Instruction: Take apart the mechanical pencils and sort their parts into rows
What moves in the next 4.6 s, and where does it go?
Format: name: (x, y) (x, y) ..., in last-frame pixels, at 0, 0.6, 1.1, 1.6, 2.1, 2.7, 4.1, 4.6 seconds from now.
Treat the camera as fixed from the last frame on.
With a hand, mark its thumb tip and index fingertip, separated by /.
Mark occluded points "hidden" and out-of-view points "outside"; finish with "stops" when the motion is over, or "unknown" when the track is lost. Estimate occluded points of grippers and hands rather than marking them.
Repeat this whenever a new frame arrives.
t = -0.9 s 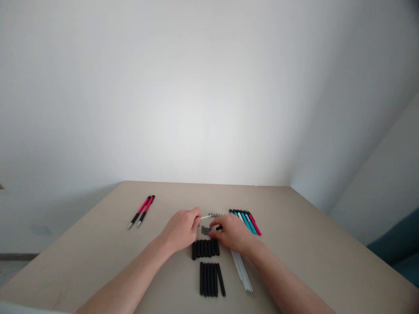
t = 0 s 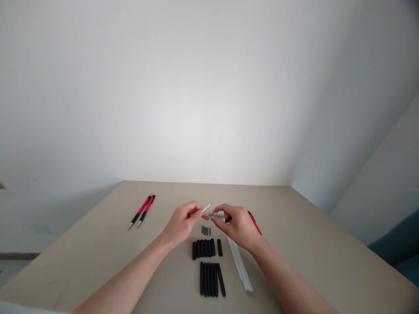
red pen barrel with white refill: (196, 214) (193, 214) (196, 216) (197, 217) (197, 217) (196, 219) (198, 222) (198, 222)
thin black tube: (228, 220) (232, 217) (234, 216) (230, 218) (227, 212) (219, 214) (211, 220) (211, 219)
left hand: (203, 211)/(205, 220) (202, 213)/(203, 220) (200, 215)/(203, 223) (205, 217)/(210, 217) (203, 216)/(206, 220) (203, 217)/(206, 223) (206, 223)/(207, 226) (206, 222)/(207, 226)
right hand: (213, 217)/(214, 214) (218, 213)/(218, 216) (221, 210)/(221, 214) (216, 215)/(217, 217) (225, 216)/(219, 212) (222, 216)/(217, 221) (218, 221)/(215, 222) (217, 220)/(216, 221)

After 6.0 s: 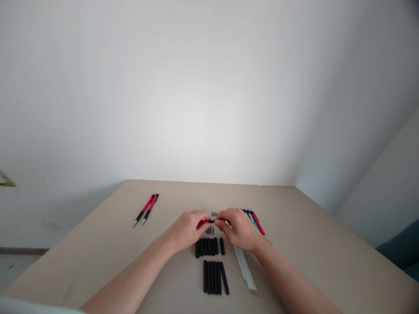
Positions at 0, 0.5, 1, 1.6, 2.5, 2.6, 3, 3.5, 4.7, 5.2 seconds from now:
red pen barrel with white refill: (203, 222) (204, 223) (205, 222) (200, 215) (199, 215) (199, 215) (198, 212) (200, 215) (201, 220) (201, 223)
thin black tube: (213, 222) (212, 222) (212, 221) (208, 213) (206, 213) (207, 213) (208, 209) (209, 213) (206, 218) hidden
black rubber grip: (222, 246) (222, 246) (222, 246) (222, 246) (222, 246) (222, 246) (223, 212) (223, 213) (214, 218) (210, 220)
left hand: (210, 224)/(211, 227) (210, 223)/(211, 227) (211, 224)/(209, 231) (203, 216)/(202, 221) (203, 215)/(202, 221) (203, 215)/(202, 221) (204, 212)/(203, 218) (205, 215)/(204, 221) (209, 221)/(208, 224) (211, 226)/(208, 225)
right hand: (217, 222)/(218, 226) (217, 220)/(220, 228) (216, 218)/(221, 229) (223, 224)/(222, 222) (226, 262)/(221, 241) (226, 258)/(221, 240) (228, 221)/(219, 208) (228, 220)/(218, 205) (222, 221)/(217, 218) (219, 223)/(215, 222)

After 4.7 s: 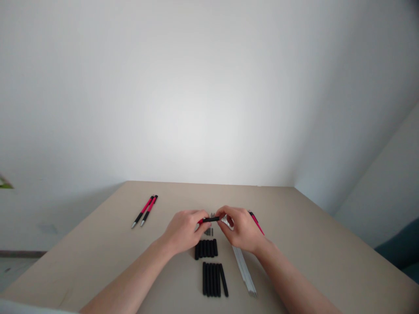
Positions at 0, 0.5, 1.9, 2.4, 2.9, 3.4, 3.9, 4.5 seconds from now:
silver cone tip: (227, 217) (227, 217) (227, 217) (227, 217) (227, 217) (227, 217) (227, 215) (222, 208)
left hand: (208, 223)/(207, 225) (211, 227)/(208, 227) (213, 228)/(209, 227) (207, 218)/(203, 227) (206, 219)/(200, 231) (206, 216)/(197, 231) (206, 214)/(205, 221) (205, 217)/(202, 227)
right hand: (222, 222)/(217, 219) (219, 225)/(214, 224) (214, 221)/(217, 233) (232, 201)/(229, 212) (232, 211)/(229, 215) (235, 214)/(229, 216) (229, 213)/(226, 214) (225, 207)/(222, 209)

